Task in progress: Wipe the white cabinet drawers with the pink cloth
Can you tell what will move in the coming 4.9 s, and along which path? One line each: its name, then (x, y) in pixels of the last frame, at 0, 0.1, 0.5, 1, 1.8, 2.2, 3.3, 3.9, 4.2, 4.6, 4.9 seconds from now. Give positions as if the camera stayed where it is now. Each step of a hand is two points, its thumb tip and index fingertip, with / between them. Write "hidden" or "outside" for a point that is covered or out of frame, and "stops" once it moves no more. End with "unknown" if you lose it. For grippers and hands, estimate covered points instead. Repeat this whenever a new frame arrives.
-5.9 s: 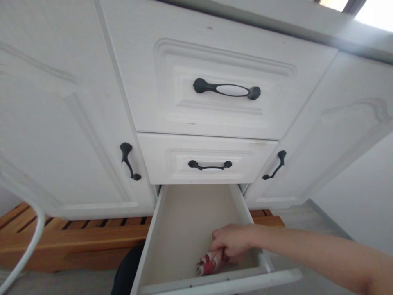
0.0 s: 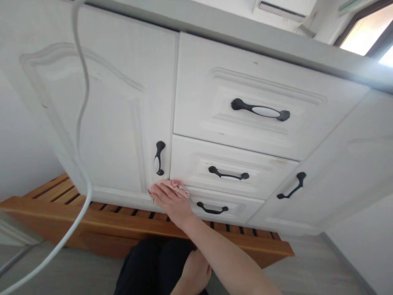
pink and red cloth: (174, 190) (178, 190) (251, 207) (178, 193) (229, 216) (220, 237) (176, 212) (232, 225) (250, 233) (252, 277) (241, 281)
right hand: (164, 201)/(152, 190) (173, 203)/(161, 193) (253, 215)/(245, 205) (182, 204)/(173, 194) (238, 218)/(223, 209) (233, 230)/(219, 223) (174, 216)/(166, 211) (238, 227)/(225, 223) (253, 239)/(241, 229) (261, 273)/(251, 263) (253, 279)/(242, 267)

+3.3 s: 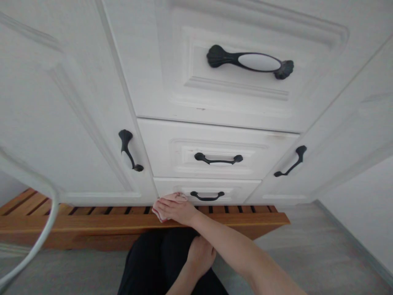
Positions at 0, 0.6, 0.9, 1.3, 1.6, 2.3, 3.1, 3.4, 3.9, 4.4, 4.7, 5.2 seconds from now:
pink and red cloth: (168, 206) (229, 208) (247, 212) (251, 253) (240, 261) (246, 275) (238, 272) (241, 271) (229, 258) (236, 264) (240, 269) (230, 255)
right hand: (166, 210)/(156, 206) (235, 208)/(221, 208) (250, 217)/(238, 210) (260, 249)/(249, 240) (251, 260)/(240, 247) (251, 268)/(249, 266) (251, 270)/(255, 275) (255, 263)/(263, 270) (228, 281)/(227, 264) (239, 270)/(239, 255) (246, 265)/(248, 268) (238, 280)/(236, 257)

